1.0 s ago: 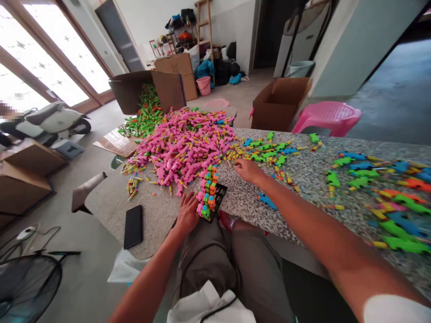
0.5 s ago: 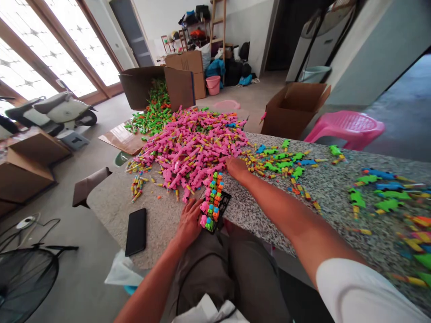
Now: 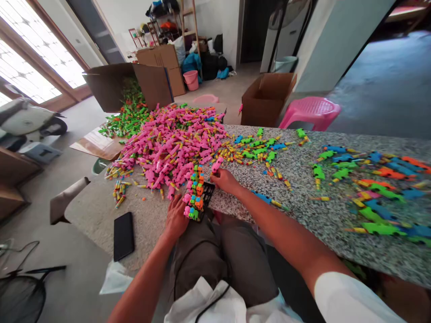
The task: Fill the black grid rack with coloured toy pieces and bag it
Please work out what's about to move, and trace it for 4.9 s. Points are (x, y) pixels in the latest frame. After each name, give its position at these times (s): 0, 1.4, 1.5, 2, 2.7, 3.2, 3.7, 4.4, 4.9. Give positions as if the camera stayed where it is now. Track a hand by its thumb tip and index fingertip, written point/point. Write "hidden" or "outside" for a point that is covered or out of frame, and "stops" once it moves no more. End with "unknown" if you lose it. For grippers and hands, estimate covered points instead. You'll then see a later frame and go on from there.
pink toy piece: (217, 166) (203, 171) (203, 171) hidden hidden hidden hidden hidden hidden
pink toy piece: hidden hidden hidden (218, 167) (207, 177) (207, 178) (208, 178) hidden hidden
pink toy piece: hidden hidden hidden hidden hidden hidden hidden (233, 165) (227, 175)

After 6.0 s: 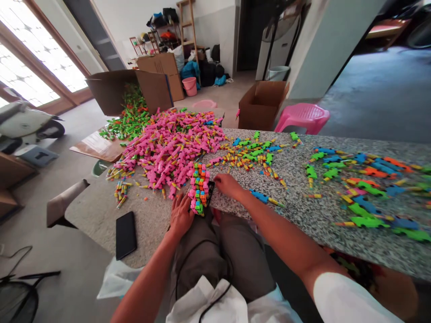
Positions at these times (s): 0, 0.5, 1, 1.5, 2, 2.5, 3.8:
pink toy piece: (215, 161) (212, 163) (242, 173) stops
blue toy piece: (260, 196) (260, 196) (260, 196) (260, 196) (261, 180) (236, 173) (223, 169)
left hand: (192, 209)/(193, 196) (190, 209)/(194, 197) (191, 208)/(196, 198) (205, 206)/(209, 195) stops
right hand: (216, 183)/(212, 183) (214, 163)/(214, 163) (261, 168)/(258, 169) (273, 170)/(271, 171) (262, 195)/(263, 195) (230, 184)/(231, 187) unknown

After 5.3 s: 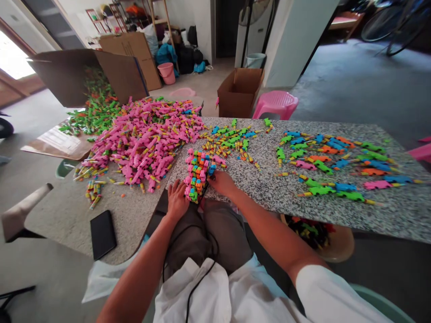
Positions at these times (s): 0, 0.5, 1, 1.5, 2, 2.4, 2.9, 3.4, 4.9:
green toy piece: (281, 154) (281, 154) (281, 154) (282, 155) (220, 160) (213, 161) hidden hidden hidden
left hand: (187, 194)/(189, 185) (187, 195)/(188, 185) (186, 194)/(188, 185) (186, 194)/(188, 185) (186, 194)/(188, 185) (186, 195)/(189, 186) (191, 191)/(188, 183) (210, 203)/(208, 196) (188, 197)/(186, 188)
right hand: (209, 179)/(210, 178) (206, 179)/(208, 179) (277, 158)/(278, 159) (279, 164)/(282, 164) (211, 171)/(214, 172) (210, 172)/(210, 171) (221, 176)/(218, 173) (218, 190)/(218, 186) (237, 173)/(240, 171)

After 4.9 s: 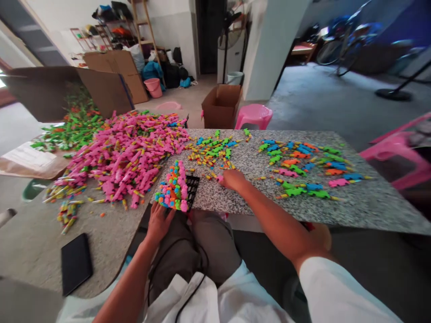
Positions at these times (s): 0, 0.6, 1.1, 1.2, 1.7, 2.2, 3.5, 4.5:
green toy piece: (275, 159) (247, 163) (221, 167) (206, 178) (192, 189) (190, 193) (184, 196) hidden
green toy piece: (294, 191) (294, 191) (294, 191) (294, 191) (294, 191) (294, 191) (278, 181) (184, 194)
right hand: (221, 182)/(224, 180) (269, 164)/(272, 165) (210, 179)/(212, 183) (198, 189)/(199, 193) (190, 199)/(192, 197) (191, 201)/(191, 198) (267, 195)/(265, 201) (187, 193)/(186, 189)

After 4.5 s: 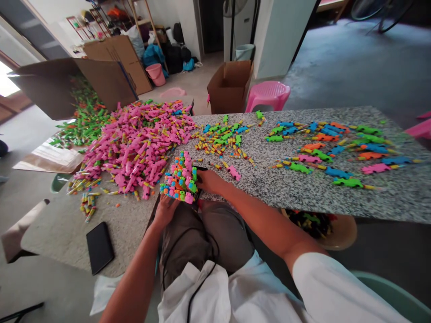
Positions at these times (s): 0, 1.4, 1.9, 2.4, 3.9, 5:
green toy piece: (301, 168) (247, 152) (209, 157) (195, 164) (190, 169) hidden
green toy piece: hidden (273, 138) (273, 138) (273, 138) (273, 138) (236, 140)
right hand: (194, 184)/(193, 180) (242, 168)/(245, 166) (204, 170)/(203, 168) (196, 174)/(193, 173) (205, 164)/(203, 165) (232, 152)/(231, 155)

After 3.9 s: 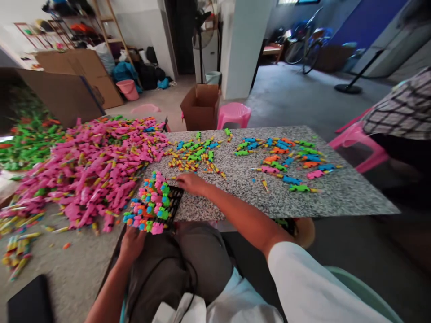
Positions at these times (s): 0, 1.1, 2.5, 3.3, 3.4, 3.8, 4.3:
green toy piece: (242, 153) (209, 158) (166, 183) hidden hidden hidden hidden
green toy piece: hidden hidden hidden (212, 155) (213, 157) (210, 170) (164, 245)
left hand: (147, 226)/(147, 224) (146, 227)/(149, 223) (147, 226)/(149, 220) (150, 223)/(150, 215) (147, 221)/(147, 213) (123, 260)/(123, 251) (171, 249)/(178, 234)
right hand: (181, 183)/(179, 184) (207, 169)/(206, 171) (171, 187)/(170, 183) (213, 161)/(217, 159) (214, 162)/(218, 161) (213, 176)/(215, 172) (193, 217)/(193, 217)

